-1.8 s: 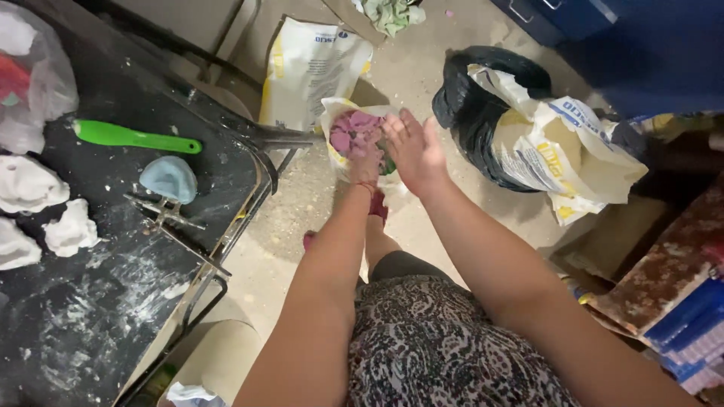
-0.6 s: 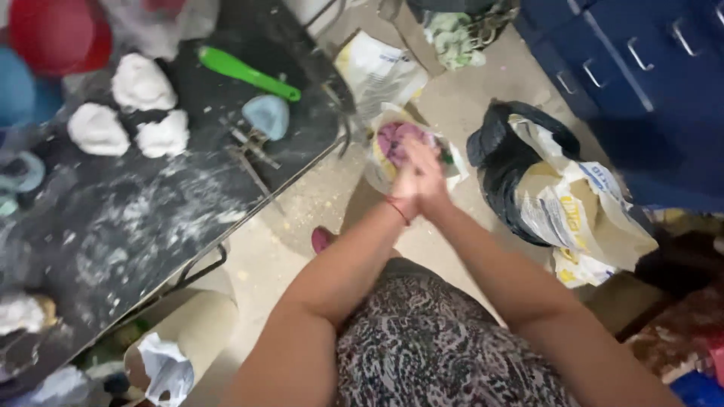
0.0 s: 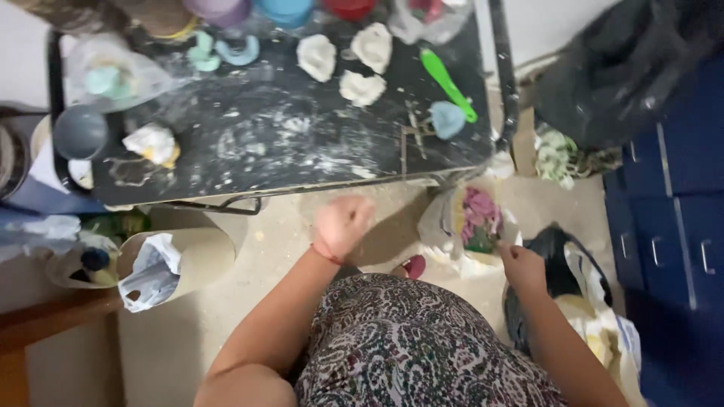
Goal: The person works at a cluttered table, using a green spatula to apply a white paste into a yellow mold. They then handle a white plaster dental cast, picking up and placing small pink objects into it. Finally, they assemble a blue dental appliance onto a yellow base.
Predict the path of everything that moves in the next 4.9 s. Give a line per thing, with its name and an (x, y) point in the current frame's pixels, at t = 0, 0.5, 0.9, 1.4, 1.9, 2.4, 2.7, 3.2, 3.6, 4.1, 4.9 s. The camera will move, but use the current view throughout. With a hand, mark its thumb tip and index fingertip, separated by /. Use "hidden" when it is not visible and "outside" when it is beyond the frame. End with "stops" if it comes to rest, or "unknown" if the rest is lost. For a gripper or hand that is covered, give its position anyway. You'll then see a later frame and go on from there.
white dental impression in metal tray: (149, 141) (149, 141) (149, 141) (155, 141) (162, 111) (232, 119) (230, 121) (250, 134) (254, 139) (224, 145) (241, 145)
blue U-shaped dental cast on yellow base with wire frame: (153, 165) (153, 165) (153, 165) (161, 165) (155, 132) (226, 136) (222, 138) (240, 150) (234, 152) (196, 154) (236, 154)
left hand: (380, 210)/(361, 222) (241, 193)/(227, 155) (166, 199)/(163, 184) (158, 186)/(111, 156) (119, 128)/(95, 99) (187, 88)/(217, 84) (194, 87)/(234, 92) (213, 103)/(244, 106) (209, 102)/(224, 95) (176, 100)/(182, 81) (223, 111)/(236, 114)
right hand: (495, 248)/(507, 259) (318, 177)/(313, 152) (213, 168)/(208, 144) (165, 151)/(153, 123) (173, 139)/(156, 90) (194, 160)/(185, 141) (181, 172)/(180, 142) (184, 184)/(185, 141) (157, 195)/(169, 146) (180, 165)/(186, 126) (213, 143)/(216, 135)

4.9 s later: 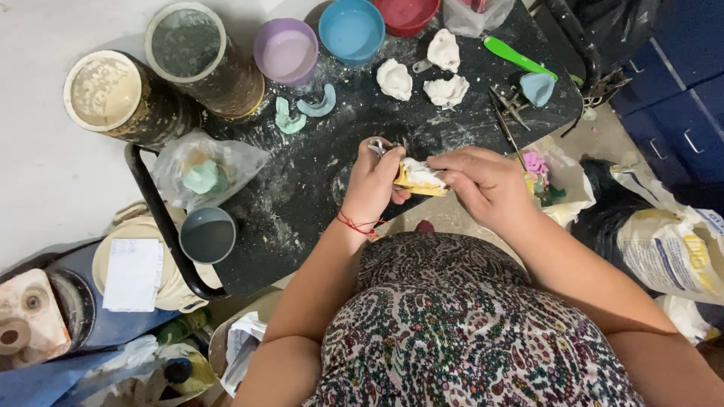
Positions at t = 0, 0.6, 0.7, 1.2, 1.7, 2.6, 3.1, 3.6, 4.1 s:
white dental impression in metal tray: (422, 173) (421, 176) (420, 177) (508, 125) (517, 116) (510, 125) (525, 123) (464, 158) (451, 173)
blue U-shaped dental cast on yellow base with wire frame: (412, 184) (412, 187) (413, 188) (414, 212) (392, 187) (348, 179) stops
left hand: (398, 148)/(392, 149) (397, 151)/(391, 151) (398, 152)/(392, 151) (402, 174)/(397, 171) (376, 161)/(366, 142) (320, 165)/(312, 147) (306, 160)/(302, 146) (406, 169)/(413, 149) (434, 163)/(446, 143)
right hand: (443, 172)/(432, 167) (440, 175)/(429, 170) (440, 176)/(429, 170) (513, 137)/(499, 131) (560, 100)/(533, 105) (552, 104)/(533, 105) (547, 104)/(528, 97) (485, 132)/(479, 135) (456, 130)/(451, 130)

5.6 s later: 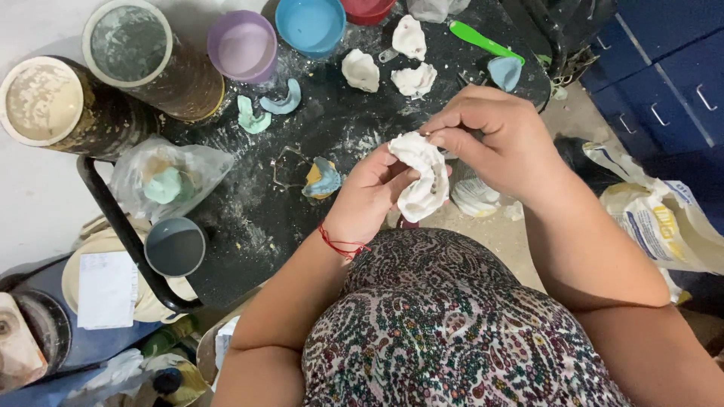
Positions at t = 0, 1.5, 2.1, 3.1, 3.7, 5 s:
white dental impression in metal tray: (422, 175) (429, 186) (417, 189) (455, 194) (452, 206) (456, 205)
left hand: (416, 172)/(423, 147) (426, 183)/(435, 167) (420, 181)/(440, 160) (460, 183)/(484, 169) (456, 199)/(479, 194) (460, 197)/(482, 194)
right hand: (429, 131)/(429, 129) (442, 141)/(439, 141) (607, 89)/(602, 111) (536, 106)/(527, 114) (456, 157)/(466, 157) (468, 154)/(487, 166)

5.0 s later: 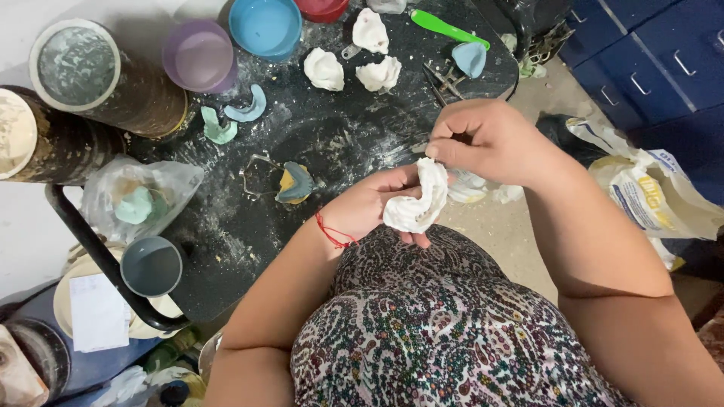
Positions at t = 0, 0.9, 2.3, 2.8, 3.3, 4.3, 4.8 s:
white dental impression in metal tray: (420, 199) (417, 185) (393, 157) (381, 156) (380, 153) (395, 152) (415, 187)
left hand: (424, 190)/(447, 185) (418, 177)/(433, 162) (400, 168)/(386, 115) (383, 161)/(367, 117) (382, 159)/(366, 121) (398, 161)/(392, 111) (406, 185)/(407, 154)
right hand: (424, 147)/(445, 157) (420, 135)/(428, 142) (425, 201)/(434, 172) (418, 177)/(421, 161) (418, 172)/(417, 162) (523, 142)/(520, 136) (436, 148)/(421, 158)

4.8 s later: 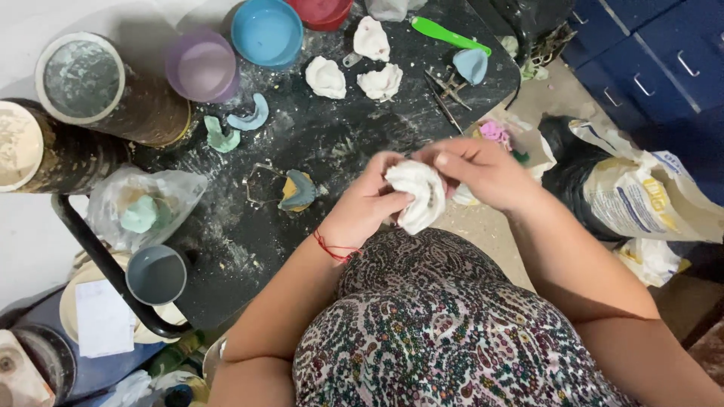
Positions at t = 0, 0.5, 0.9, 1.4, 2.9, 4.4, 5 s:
white dental impression in metal tray: (416, 194) (369, 165) (357, 117) stops
blue U-shaped dental cast on yellow base with wire frame: (295, 191) (295, 191) (295, 191) (295, 191) (295, 191) (469, 282) outside
rounded blue dental cast on metal hinge: (469, 67) (469, 67) (469, 67) (469, 67) (413, 78) (474, 227) outside
left hand: (407, 193)/(408, 162) (339, 104)/(364, 132) (317, 69)/(333, 91) (168, 186)/(185, 183) (280, 173)/(275, 156) (487, 245)/(509, 194) outside
right hand: (437, 157)/(422, 166) (391, 160)/(391, 162) (379, 127)/(377, 129) (464, 122)/(464, 134) (424, 74)/(434, 68) (527, 215)/(478, 198) outside

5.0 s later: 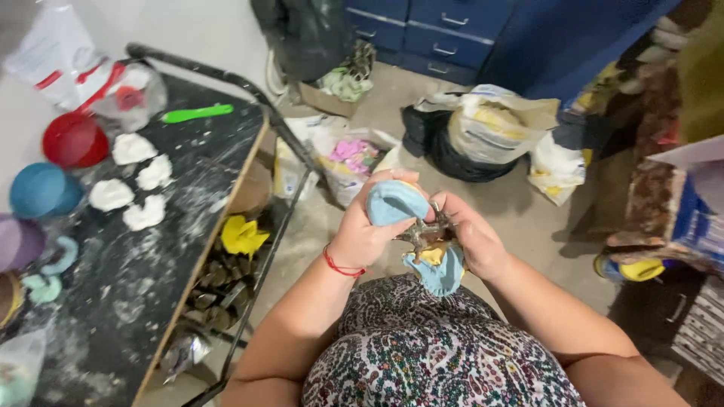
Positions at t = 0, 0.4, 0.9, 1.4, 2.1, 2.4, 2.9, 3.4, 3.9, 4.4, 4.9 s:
blue U-shaped dental cast on yellow base with wire frame: (437, 267) (509, 244) (488, 132) (423, 43) (395, 14) outside outside outside outside outside outside
rounded blue dental cast on metal hinge: (397, 205) (484, 175) (464, 74) (395, 12) outside outside outside outside outside outside outside
left hand: (417, 219)/(409, 175) (492, 186)/(488, 145) (465, 89)/(465, 50) (395, 26)/outside outside outside outside outside outside outside outside
right hand: (462, 225)/(418, 222) (531, 182)/(499, 209) (499, 70)/(480, 113) (412, 1)/(407, 37) outside/(388, 3) outside outside outside outside outside outside

